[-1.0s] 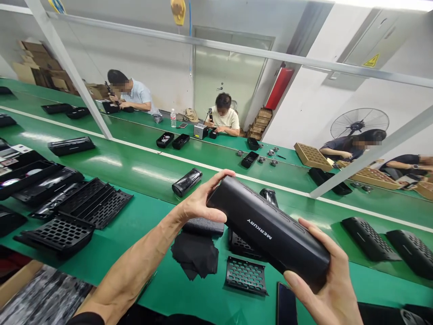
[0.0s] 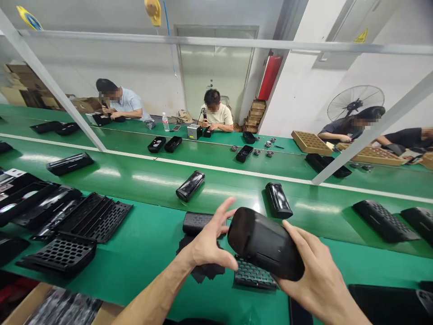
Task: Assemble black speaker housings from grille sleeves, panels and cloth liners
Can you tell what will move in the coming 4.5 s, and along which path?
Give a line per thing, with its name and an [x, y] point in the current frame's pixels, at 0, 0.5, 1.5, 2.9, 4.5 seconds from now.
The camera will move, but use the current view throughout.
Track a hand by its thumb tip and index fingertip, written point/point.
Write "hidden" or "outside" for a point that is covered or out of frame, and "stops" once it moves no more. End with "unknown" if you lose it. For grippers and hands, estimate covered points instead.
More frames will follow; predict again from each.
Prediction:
black speaker housing: [265, 244] [262, 288] outside outside [245, 265]
black perforated grille panel: hidden [255, 300] outside outside [265, 280]
left hand: [241, 264]/[235, 200] [236, 246]/[234, 246] [236, 281]/[234, 299] [231, 278]/[231, 286] [238, 273]/[238, 254]
right hand: [276, 262]/[279, 221] [294, 283]/[287, 266] [287, 323]/outside outside/[278, 318] [266, 252]/[267, 241]

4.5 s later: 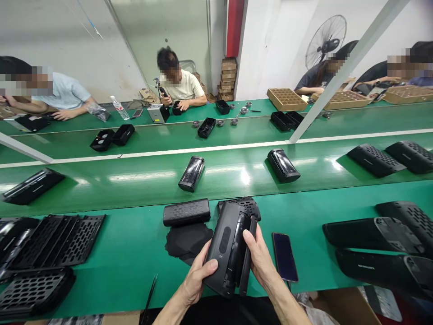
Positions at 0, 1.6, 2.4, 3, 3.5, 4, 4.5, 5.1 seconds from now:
black speaker housing: [227, 248] [152, 258] [73, 276] [66, 271] stops
black speaker housing: [283, 165] hidden [135, 206] [125, 219] stops
black speaker housing: [191, 173] [191, 173] [191, 173] [197, 179] [186, 198] [118, 271] [115, 259] [115, 259]
black perforated grille panel: [248, 255] hidden hidden hidden hidden [275, 214] stops
black mesh cloth liner: hidden hidden hidden hidden hidden hidden [248, 229] [244, 263]
left hand: [218, 261]/[221, 237] [135, 277]/[149, 262] [76, 275]/[93, 259] [95, 290]/[110, 275] [140, 263]/[160, 257] [118, 273]/[134, 264] [120, 280]/[137, 272] [218, 234]/[235, 250]

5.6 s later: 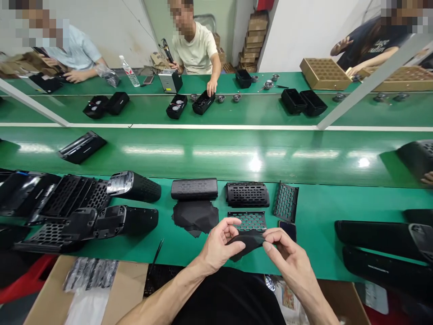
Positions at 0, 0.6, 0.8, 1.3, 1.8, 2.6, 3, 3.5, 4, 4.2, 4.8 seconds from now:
black perforated grille panel: [247, 222] [247, 222] [247, 222] [247, 222] [247, 222] [247, 222] [247, 222] [247, 222] [249, 228] [249, 236] [246, 250]
black mesh cloth liner: [248, 243] [246, 248] [245, 241] [241, 243] [246, 246] [246, 242] [243, 236] [246, 223] [249, 225] [249, 234] [246, 250]
left hand: [248, 247]/[241, 224] [227, 225]/[243, 232] [234, 228]/[242, 229] [237, 230]/[240, 238] [236, 229]/[239, 236] [235, 222]/[238, 227] [232, 226]/[233, 228] [232, 223]/[228, 219] [231, 215]/[227, 216] [229, 218]/[225, 217] [229, 228]/[224, 230]
right hand: [266, 242]/[266, 246] [270, 257]/[275, 259] [265, 250]/[267, 251] [252, 239]/[252, 241] [263, 231]/[257, 237] [258, 234]/[251, 242] [258, 239]/[260, 241] [263, 216]/[265, 211] [265, 215]/[268, 216] [266, 220]/[266, 219] [264, 234]/[264, 233]

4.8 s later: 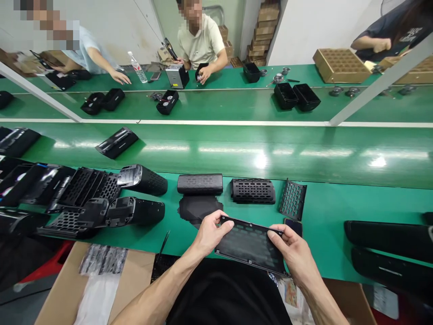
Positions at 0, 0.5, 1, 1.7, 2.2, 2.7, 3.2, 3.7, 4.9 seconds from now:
black perforated grille panel: [250, 245] [248, 247] [248, 246] [245, 243] [244, 234] [242, 232] [244, 234] [247, 234] [249, 236]
black mesh cloth liner: [250, 245] [248, 246] [248, 245] [245, 242] [245, 234] [243, 232] [245, 234] [247, 235] [248, 236]
left hand: [234, 222]/[229, 224] [238, 224]/[226, 222] [239, 223]/[224, 220] [220, 224]/[222, 224] [222, 222]/[226, 217] [221, 225]/[225, 214] [224, 233]/[228, 214] [224, 229]/[228, 214] [224, 227]/[229, 217]
right hand: [269, 230]/[269, 229] [266, 233]/[265, 231] [264, 232]/[263, 230] [267, 229]/[267, 225] [253, 237]/[262, 225] [261, 233]/[260, 228] [265, 234]/[263, 230] [268, 232]/[266, 233] [274, 230]/[271, 239]

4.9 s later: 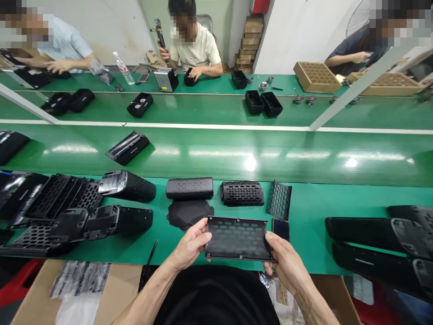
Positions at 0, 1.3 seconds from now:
right hand: [261, 232]/[259, 240] [151, 182]/[160, 184]

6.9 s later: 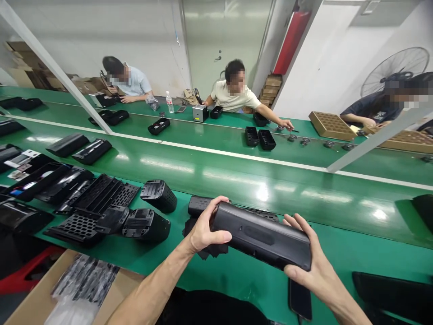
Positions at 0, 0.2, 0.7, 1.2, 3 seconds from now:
black speaker housing: [261, 236] [260, 242] [246, 274] [252, 270] [297, 190]
black perforated grille panel: hidden hidden [246, 272] [252, 269] [299, 188]
left hand: [231, 238]/[228, 201] [233, 233]/[230, 205] [230, 238]/[227, 243] [231, 242]/[229, 233] [244, 216]/[240, 219]
right hand: [287, 257]/[297, 215] [285, 256]/[288, 230] [271, 264]/[266, 266] [277, 270]/[273, 262] [275, 216]/[274, 221]

